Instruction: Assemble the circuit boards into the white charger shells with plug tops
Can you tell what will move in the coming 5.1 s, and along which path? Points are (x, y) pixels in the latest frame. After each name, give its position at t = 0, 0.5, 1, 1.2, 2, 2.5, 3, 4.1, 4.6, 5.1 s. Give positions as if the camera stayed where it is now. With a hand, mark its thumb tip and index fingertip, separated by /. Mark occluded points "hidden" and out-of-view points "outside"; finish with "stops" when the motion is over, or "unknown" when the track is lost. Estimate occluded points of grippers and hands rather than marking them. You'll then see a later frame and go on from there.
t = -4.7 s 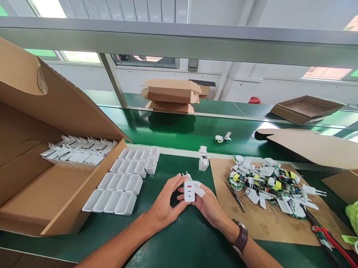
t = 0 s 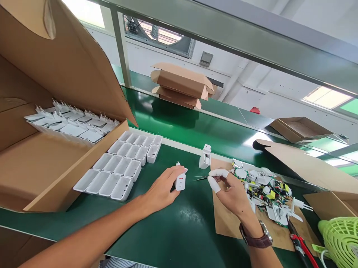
white charger with plug top: (180, 181) (178, 182) (179, 185) (180, 185) (179, 184) (178, 180) (179, 175) (183, 155) (201, 157) (200, 156)
dark metal tweezers: (211, 177) (214, 185) (210, 193) (209, 193) (200, 218) (223, 188) hidden hidden hidden hidden
left hand: (176, 185)/(186, 170) (180, 185)/(188, 168) (183, 185)/(191, 171) (184, 186)/(192, 172) (183, 186)/(191, 172) (179, 186)/(188, 170) (182, 185)/(184, 169) (188, 166)/(189, 152) (217, 175)/(216, 162) unknown
right hand: (210, 176)/(208, 177) (203, 181)/(198, 178) (195, 187)/(192, 179) (194, 188)/(190, 180) (194, 201)/(188, 189) (220, 181)/(212, 173) (210, 211)/(211, 188) (208, 175)/(211, 158) (213, 178)/(213, 161) (208, 182)/(202, 167)

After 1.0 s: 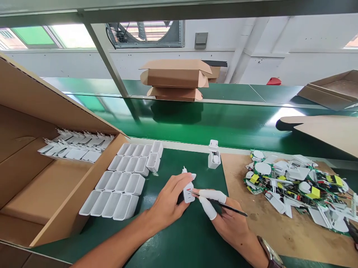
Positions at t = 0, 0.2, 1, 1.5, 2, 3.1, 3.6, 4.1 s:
white charger with plug top: (189, 191) (189, 192) (188, 190) (187, 184) (187, 180) (190, 155) (208, 157) (206, 156)
dark metal tweezers: (220, 204) (219, 204) (211, 238) (238, 194) hidden hidden hidden hidden
left hand: (189, 195)/(194, 178) (190, 196)/(195, 179) (189, 196)/(194, 180) (185, 195)/(191, 177) (187, 195)/(186, 177) (194, 169)/(192, 154) (222, 184)/(220, 167) unknown
right hand: (200, 199)/(195, 189) (200, 199)/(193, 191) (202, 215)/(190, 203) (232, 187)/(220, 177) (227, 222)/(224, 194) (218, 178)/(218, 157) (224, 182)/(220, 162) (219, 186)/(209, 169)

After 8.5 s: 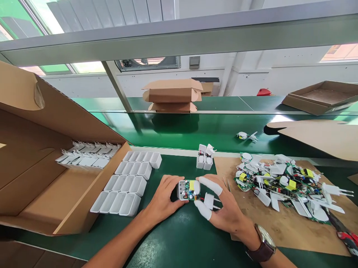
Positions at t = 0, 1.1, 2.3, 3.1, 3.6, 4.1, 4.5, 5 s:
white charger shell: (182, 191) (181, 190) (182, 190) (189, 198) (189, 196) (189, 196) (188, 194) (185, 194)
circuit board with plug top: (194, 190) (190, 190) (189, 189) (191, 198) (190, 196) (190, 196) (189, 194) (184, 194)
circuit board with plug top: (244, 136) (244, 136) (244, 136) (244, 136) (197, 135) (212, 142) (231, 164) (229, 165)
left hand: (186, 198)/(185, 180) (180, 193)/(185, 178) (183, 195)/(186, 178) (192, 212)/(192, 190) (185, 212)/(191, 186) (184, 208)/(190, 185) (182, 203)/(187, 182) (178, 188)/(172, 167)
right hand: (201, 196)/(199, 180) (202, 198)/(192, 183) (201, 197)/(192, 181) (203, 194)/(198, 175) (204, 138)/(202, 134) (213, 142)/(211, 139) (247, 171)/(234, 167) (188, 201)/(177, 192)

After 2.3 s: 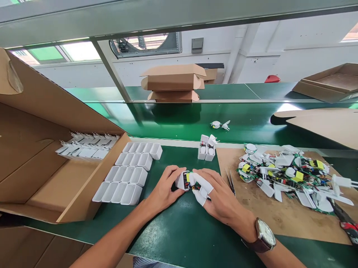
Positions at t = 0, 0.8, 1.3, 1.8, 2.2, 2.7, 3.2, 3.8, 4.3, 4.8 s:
white charger shell: (183, 181) (190, 189) (190, 187) stops
circuit board with plug top: (190, 180) (192, 188) (191, 187) (191, 186) (190, 184) (185, 185) stops
circuit board with plug top: (218, 125) (218, 125) (200, 125) (216, 133) (237, 155) (233, 156) stops
left hand: (184, 186)/(187, 169) (193, 202)/(193, 181) (186, 201)/(192, 177) (185, 198)/(191, 176) (183, 193)/(188, 173) (179, 180)/(173, 158) (185, 185)/(174, 160) (184, 186)/(174, 163) (182, 184)/(175, 163) (185, 191)/(175, 162)
right hand: (202, 188)/(193, 172) (204, 185)/(199, 167) (206, 129)/(205, 124) (216, 132)/(214, 129) (251, 163)/(238, 158) (188, 192)/(177, 183) (195, 191)/(183, 189) (195, 193)/(183, 186) (192, 192)/(188, 183) (192, 190)/(185, 182)

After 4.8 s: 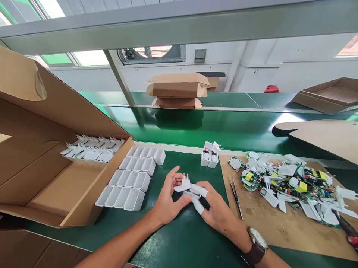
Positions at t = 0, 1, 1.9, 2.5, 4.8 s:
white charger shell: (192, 194) (193, 196) (190, 187) (185, 180) (199, 157)
circuit board with plug top: (191, 191) hidden hidden (186, 179) (199, 153)
white charger shell: (160, 156) (160, 156) (160, 156) (160, 156) (187, 184)
left hand: (190, 198)/(179, 168) (194, 207)/(186, 177) (190, 197)/(184, 173) (190, 188)/(183, 167) (182, 196)/(185, 193)

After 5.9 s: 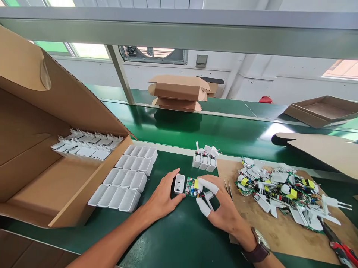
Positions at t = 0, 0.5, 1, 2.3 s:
left hand: (179, 193)/(179, 170) (179, 189)/(183, 171) (178, 190)/(185, 173) (182, 192)/(190, 176)
right hand: (202, 194)/(198, 181) (202, 200)/(199, 182) (204, 203)/(195, 183) (203, 204)/(195, 184)

